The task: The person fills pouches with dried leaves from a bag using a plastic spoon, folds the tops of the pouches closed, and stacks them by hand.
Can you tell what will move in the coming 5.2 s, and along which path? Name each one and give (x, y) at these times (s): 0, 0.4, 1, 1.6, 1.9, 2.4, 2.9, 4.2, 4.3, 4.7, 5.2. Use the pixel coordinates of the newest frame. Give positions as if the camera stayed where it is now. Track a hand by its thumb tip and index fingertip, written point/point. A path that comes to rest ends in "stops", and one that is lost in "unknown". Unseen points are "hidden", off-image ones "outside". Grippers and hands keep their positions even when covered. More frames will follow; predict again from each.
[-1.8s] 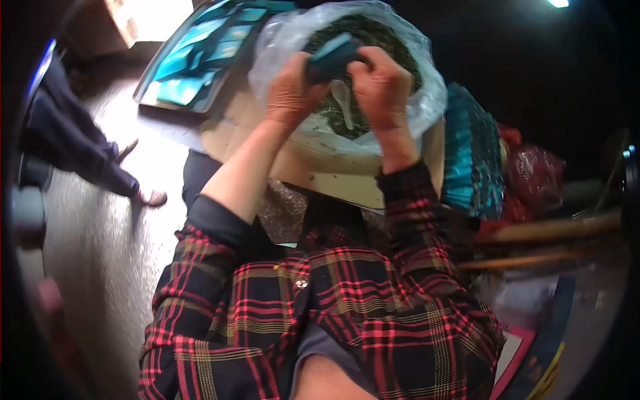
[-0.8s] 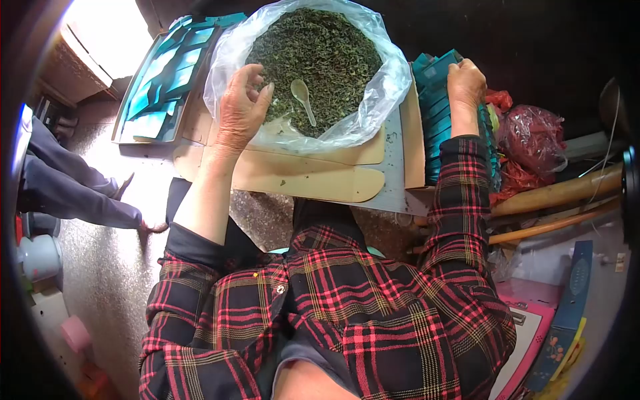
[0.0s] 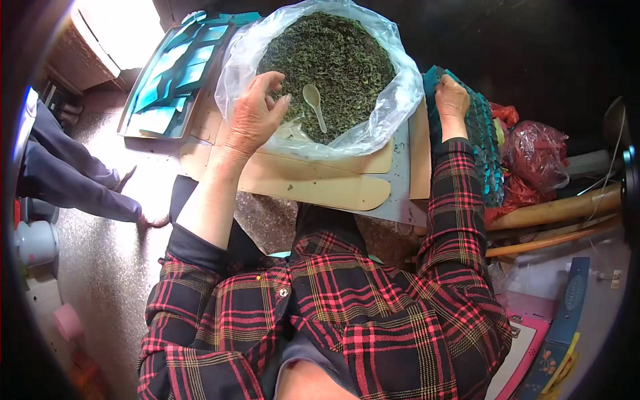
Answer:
teal foil pouch: hidden hidden hidden hidden hidden (153, 125) (148, 117) (248, 64) (264, 60) (281, 78) (314, 114)
left hand: (286, 100)/(280, 78) (288, 101)/(285, 82) (290, 105)/(288, 88) (292, 107)/(291, 92) (292, 104)/(288, 93) (263, 87)/(259, 77) (158, 86)/(147, 84) (250, 82)/(251, 71) (258, 81)/(261, 68) (277, 94)/(279, 71) (187, 118)/(176, 116)
right hand: (441, 81)/(442, 82) (445, 85)/(443, 83) (420, 99)/(436, 95) (414, 98)/(433, 94) (418, 96)/(431, 92) (333, 182)/(339, 167) (324, 181)/(323, 179) (307, 150)/(298, 139) (301, 128)/(290, 112) (295, 116)/(287, 103) (327, 127)/(324, 124)

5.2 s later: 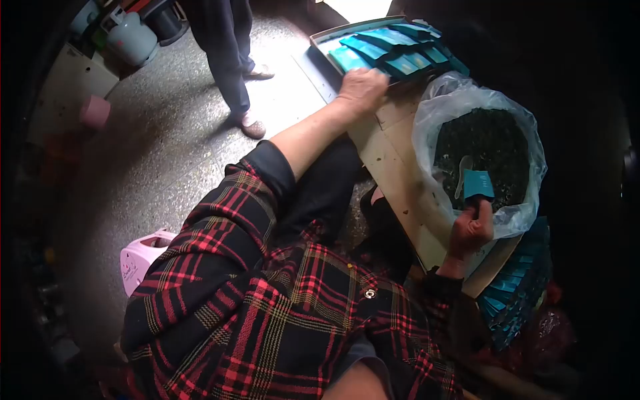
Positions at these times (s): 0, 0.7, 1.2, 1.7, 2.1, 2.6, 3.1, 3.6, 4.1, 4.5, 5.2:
teal foil pouch: (478, 188) (487, 179) (488, 184) (487, 172) (485, 172) (487, 177) (479, 175) (485, 155) (483, 136) stops
teal foil pouch: (368, 88) (373, 82) (376, 77) stops
translucent plastic spoon: (464, 172) (464, 172) (464, 172) (464, 172) (464, 172) (464, 172) (464, 172) (464, 172) (467, 171) (479, 168) (485, 166)
left hand: (385, 95)/(379, 86) (425, 108)/(422, 87) (461, 194)/(482, 171) (461, 182)/(477, 155) (462, 176)/(483, 146) (468, 175)/(475, 153) (459, 198)/(468, 185) (476, 180)/(472, 162) (473, 163)/(477, 137) (471, 162)/(476, 133) (480, 154)/(470, 132)
right hand: (475, 203)/(476, 199) (485, 200)/(485, 196) (498, 205)/(502, 190) (496, 194)/(506, 186) (488, 186)/(491, 179) (494, 190)/(495, 181) (483, 181)/(482, 172) (493, 168)/(499, 158) (469, 193)/(465, 181) (475, 177)/(476, 175) (503, 166)/(499, 164)

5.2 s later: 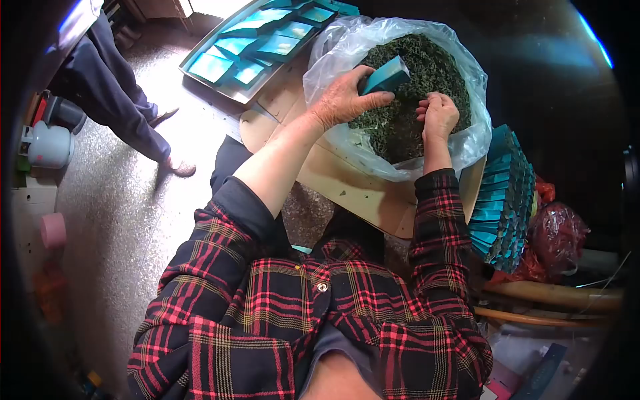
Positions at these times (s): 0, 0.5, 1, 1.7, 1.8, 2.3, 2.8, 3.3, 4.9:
teal foil pouch: (385, 78) (384, 87) (384, 92) (382, 87) stops
translucent plastic spoon: (412, 102) (426, 100) (425, 95) (402, 84) (414, 80) (402, 96) (417, 88) stops
left hand: (392, 99)/(375, 77) (388, 111)/(372, 83) (386, 113)/(372, 82) (379, 114)/(371, 78) (378, 112)/(369, 76) (377, 108)/(367, 75) unknown
right hand: (432, 94)/(427, 93) (447, 99)/(442, 92) (448, 101)/(441, 98) (419, 88)/(413, 89) (434, 88)/(427, 88) (417, 91)/(410, 93) (438, 84)/(432, 78) (443, 85)/(435, 82) (435, 82)/(429, 80)

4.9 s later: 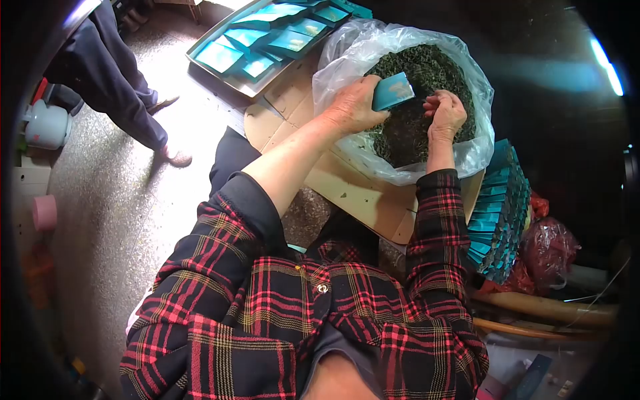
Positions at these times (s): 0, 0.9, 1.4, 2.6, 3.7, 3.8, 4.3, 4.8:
teal foil pouch: (392, 92) (392, 95) (393, 91) (391, 92) (390, 90) (391, 90) (391, 102) (388, 105)
translucent plastic spoon: (423, 97) (421, 93) (418, 82) (435, 88) (433, 91) (417, 109) (394, 135) (394, 135)
left hand: (384, 114)/(377, 80) (385, 117)/(379, 83) (385, 116)/(382, 83) (385, 114)/(379, 80) (386, 113)/(379, 80) (387, 113)/(381, 80) (392, 123)/(395, 95) (392, 121)/(396, 93)
right hand: (442, 93)/(436, 90) (441, 94)/(432, 94) (432, 89)/(426, 90) (453, 94)/(447, 90) (442, 105)/(440, 103) (423, 120)/(423, 117) (407, 115)/(412, 93) (393, 113)/(395, 94)

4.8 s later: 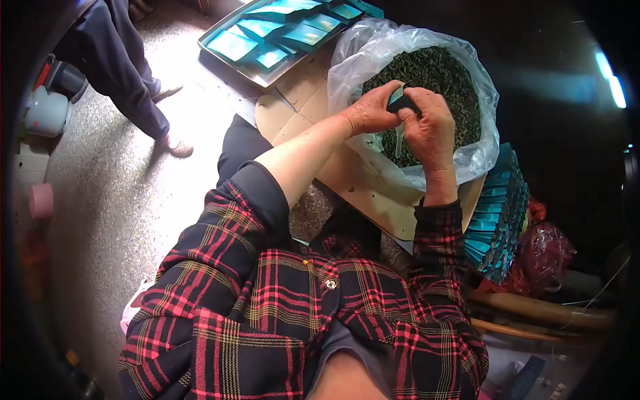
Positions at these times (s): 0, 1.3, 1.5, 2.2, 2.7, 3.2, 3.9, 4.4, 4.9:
teal foil pouch: (402, 102) (422, 106) (422, 105) (434, 99) (428, 97) (429, 94) (518, 164) (514, 161) (510, 156)
left hand: (404, 118)/(408, 91) (419, 94)/(424, 129) (403, 67)/(426, 126) (428, 116)/(421, 103) (414, 119)/(407, 79) (415, 115)/(414, 74) (408, 105)/(410, 66) (404, 106)/(409, 70) (401, 112)/(410, 79)
right hand: (407, 109)/(410, 91) (458, 93)/(455, 80) (463, 93)/(461, 80) (459, 103)/(461, 90) (445, 106)/(447, 97) (455, 107)/(460, 100) (537, 171)/(538, 163) (528, 167)/(527, 161) (513, 165)/(512, 160)

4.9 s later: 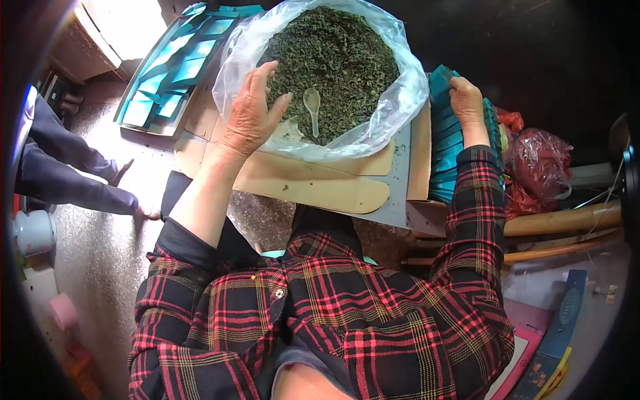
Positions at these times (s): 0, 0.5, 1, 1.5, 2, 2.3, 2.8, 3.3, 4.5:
teal foil pouch: hidden hidden hidden (156, 29) (189, 11) (207, 9) outside (195, 71) (341, 181)
left hand: (286, 98)/(276, 63) (286, 101)/(278, 68) (288, 99)/(277, 70) (266, 82)/(252, 51) (185, 14)/(188, 3) (198, 13)/(210, 3) outside (238, 86)/(224, 63) (333, 187)/(330, 166)
right hand: (454, 88)/(450, 82) (452, 90)/(449, 87) (452, 88)/(447, 84) (320, 197)/(319, 198) (300, 201)/(300, 197) (298, 203)/(297, 199) (295, 203)/(295, 197) (299, 205)/(300, 202) (293, 196)/(318, 155)

